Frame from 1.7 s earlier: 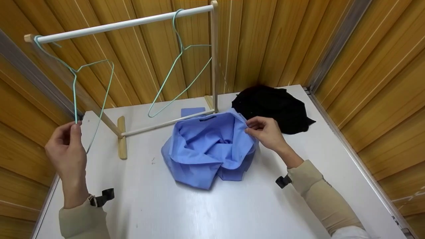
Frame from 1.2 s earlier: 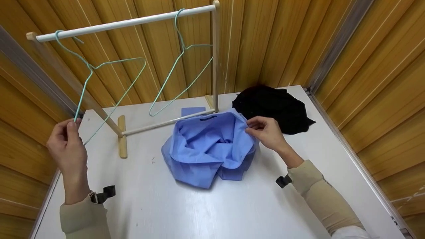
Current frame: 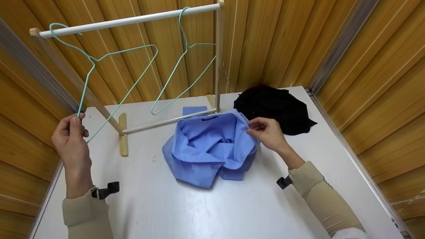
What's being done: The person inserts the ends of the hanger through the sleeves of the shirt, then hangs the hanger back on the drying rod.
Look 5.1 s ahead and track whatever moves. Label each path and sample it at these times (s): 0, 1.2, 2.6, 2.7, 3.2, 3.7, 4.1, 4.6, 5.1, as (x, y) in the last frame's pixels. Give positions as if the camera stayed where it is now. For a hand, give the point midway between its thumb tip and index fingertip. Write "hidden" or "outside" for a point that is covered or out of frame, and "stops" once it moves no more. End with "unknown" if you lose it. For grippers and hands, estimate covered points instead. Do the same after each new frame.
teal wire hanger: (106, 77) (98, 71) (112, 84) (114, 86) (120, 97) (125, 105) (129, 112) (133, 118) (137, 124)
left hand: (83, 117) (79, 116) (86, 127) (86, 129) (93, 136) (97, 144) (98, 148) (100, 153) (102, 158)

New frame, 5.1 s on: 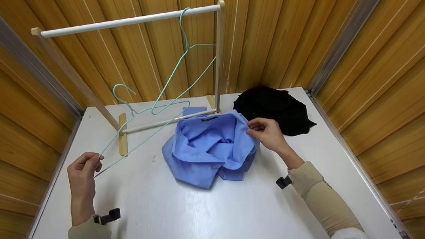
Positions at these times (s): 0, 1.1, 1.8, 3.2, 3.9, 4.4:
teal wire hanger: (137, 124) (136, 133) (132, 134) (146, 141) (158, 140) (166, 138)
left hand: (102, 158) (98, 166) (92, 168) (105, 170) (118, 166) (126, 163)

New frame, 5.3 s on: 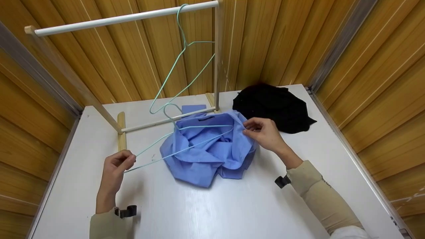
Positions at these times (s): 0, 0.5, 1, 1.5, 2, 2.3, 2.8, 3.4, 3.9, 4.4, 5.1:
teal wire hanger: (179, 136) (183, 135) (190, 132) (196, 131) (201, 130) (204, 129) (208, 129) (211, 129) (213, 128) stops
left hand: (138, 161) (144, 159) (152, 156) (159, 154) (163, 154) (167, 154) (171, 153) (175, 152) (178, 150) stops
right hand: (247, 131) (245, 132) (244, 134) (243, 135) (242, 136) (240, 137) (238, 138) (235, 139) (233, 139) (232, 139) (231, 137)

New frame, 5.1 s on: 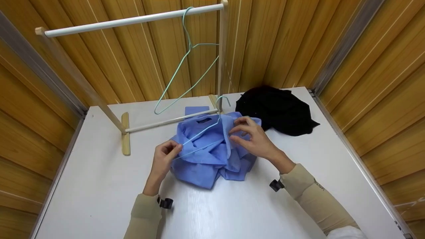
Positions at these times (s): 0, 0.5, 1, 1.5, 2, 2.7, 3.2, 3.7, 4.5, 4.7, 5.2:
teal wire hanger: (218, 128) (218, 129) (219, 129) (220, 131) (221, 131) (222, 132) (222, 132) (224, 130) (225, 127) stops
left hand: (184, 150) (184, 151) (184, 152) (184, 152) (184, 152) (185, 151) (185, 151) (180, 146) (173, 146) (175, 149) (185, 152)
right hand: (234, 138) (237, 128) (235, 123) (234, 126) (234, 129) (233, 130) (233, 130) (235, 129) (238, 126) stops

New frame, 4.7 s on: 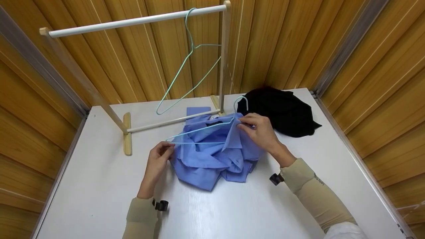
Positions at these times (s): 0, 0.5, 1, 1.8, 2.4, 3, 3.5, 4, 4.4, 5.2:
left hand: (177, 149) (186, 153) (184, 152) (175, 141) (174, 141) (171, 141) (166, 140) (166, 138) (168, 137) (179, 139)

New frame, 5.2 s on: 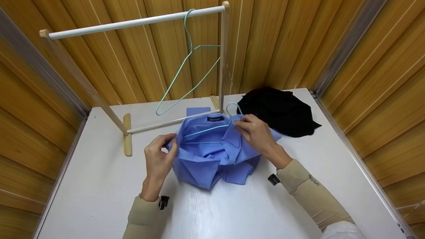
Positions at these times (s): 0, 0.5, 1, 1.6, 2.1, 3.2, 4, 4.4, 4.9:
left hand: (178, 140) (193, 142) (203, 144) (210, 142) (216, 143) (212, 141) (185, 137) (188, 139) (194, 140)
right hand: (238, 127) (235, 128) (231, 130) stops

